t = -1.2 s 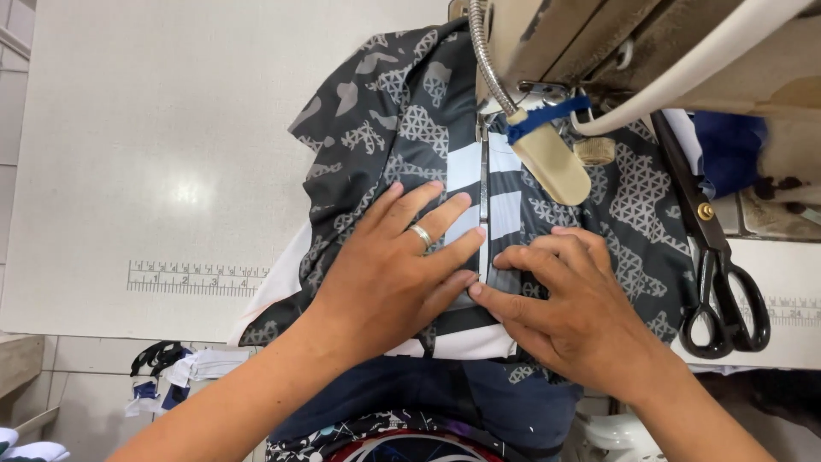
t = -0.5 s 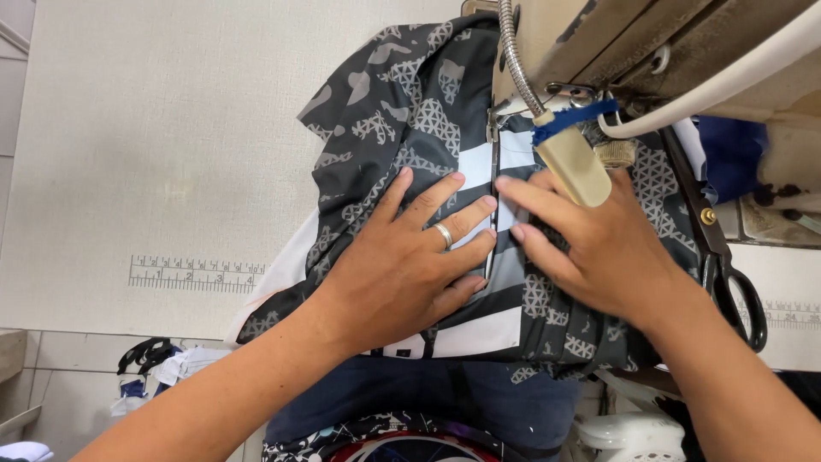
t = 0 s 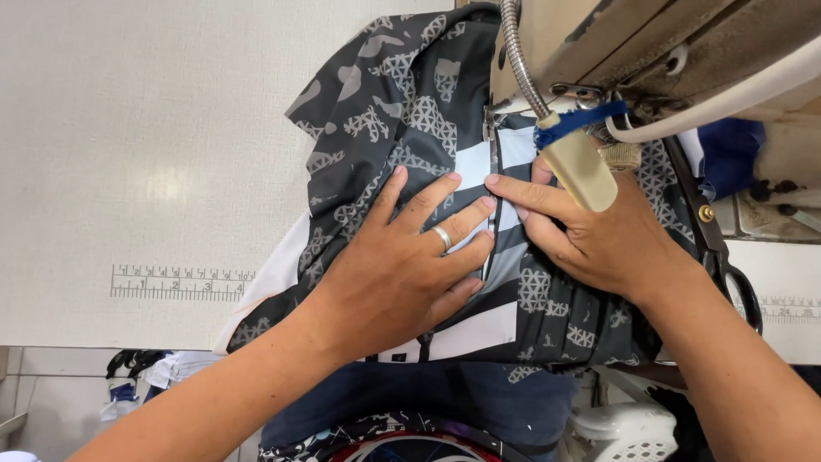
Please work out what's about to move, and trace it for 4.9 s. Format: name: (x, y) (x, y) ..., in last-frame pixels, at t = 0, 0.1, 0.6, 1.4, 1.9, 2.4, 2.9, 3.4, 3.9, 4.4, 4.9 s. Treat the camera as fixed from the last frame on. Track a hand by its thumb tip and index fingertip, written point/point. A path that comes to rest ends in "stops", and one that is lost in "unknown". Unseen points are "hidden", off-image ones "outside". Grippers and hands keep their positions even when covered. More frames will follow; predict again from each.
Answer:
dark camouflage-patterned jersey: (477, 214) (478, 213) (476, 199) (474, 199) (477, 201) (477, 199) (476, 201) (475, 202) (474, 206) (475, 206) (474, 184)
left hand: (476, 282)/(485, 243) (476, 280)/(483, 243) (478, 267)/(482, 229) (481, 287)/(485, 230) (403, 238)/(307, 158) (399, 230)/(385, 209) (399, 239)/(373, 206) (392, 239)/(367, 204) (424, 228)/(421, 177) (468, 249)/(490, 210) (471, 222)/(491, 185)
right hand: (536, 200)/(495, 183) (537, 200)/(495, 183) (541, 186)/(496, 167) (499, 246)/(504, 223) (507, 261)/(492, 251) (509, 268)/(489, 260) (512, 274)/(488, 263) (510, 276)/(488, 266) (509, 284)/(485, 272) (509, 283)/(484, 269) (509, 257)/(485, 241)

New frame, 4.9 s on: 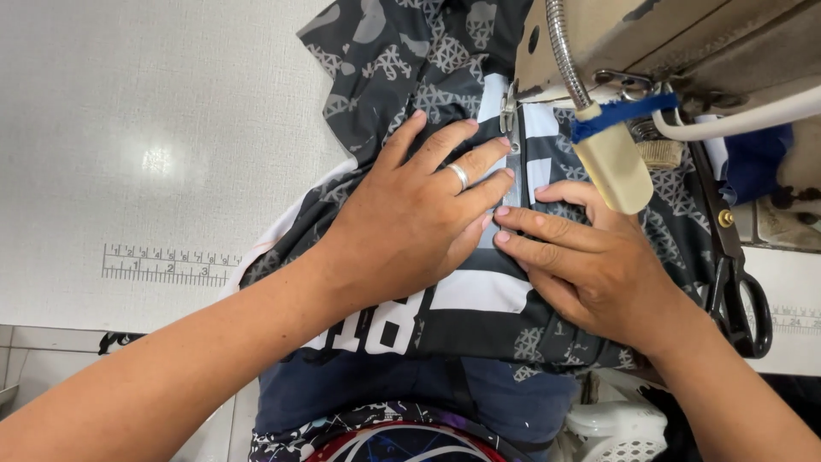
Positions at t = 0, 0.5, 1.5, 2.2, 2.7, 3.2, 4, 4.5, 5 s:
dark camouflage-patterned jersey: (486, 176) (486, 159) (489, 146) (483, 143) (478, 129) (476, 116) (481, 98) (474, 95) (472, 89)
left hand: (481, 216)/(504, 178) (484, 196)/(507, 154) (473, 261)/(503, 222) (477, 252)/(504, 220) (477, 227)/(501, 197) (473, 207)/(504, 179) (481, 181)/(516, 159) (475, 179)/(509, 154) (472, 173)/(506, 151)
right hand: (518, 254)/(495, 236) (523, 236)/(498, 214) (531, 196)/(521, 179) (536, 189)/(508, 174) (553, 160)/(529, 155) (565, 148)/(526, 136) (574, 127)/(558, 96) unknown

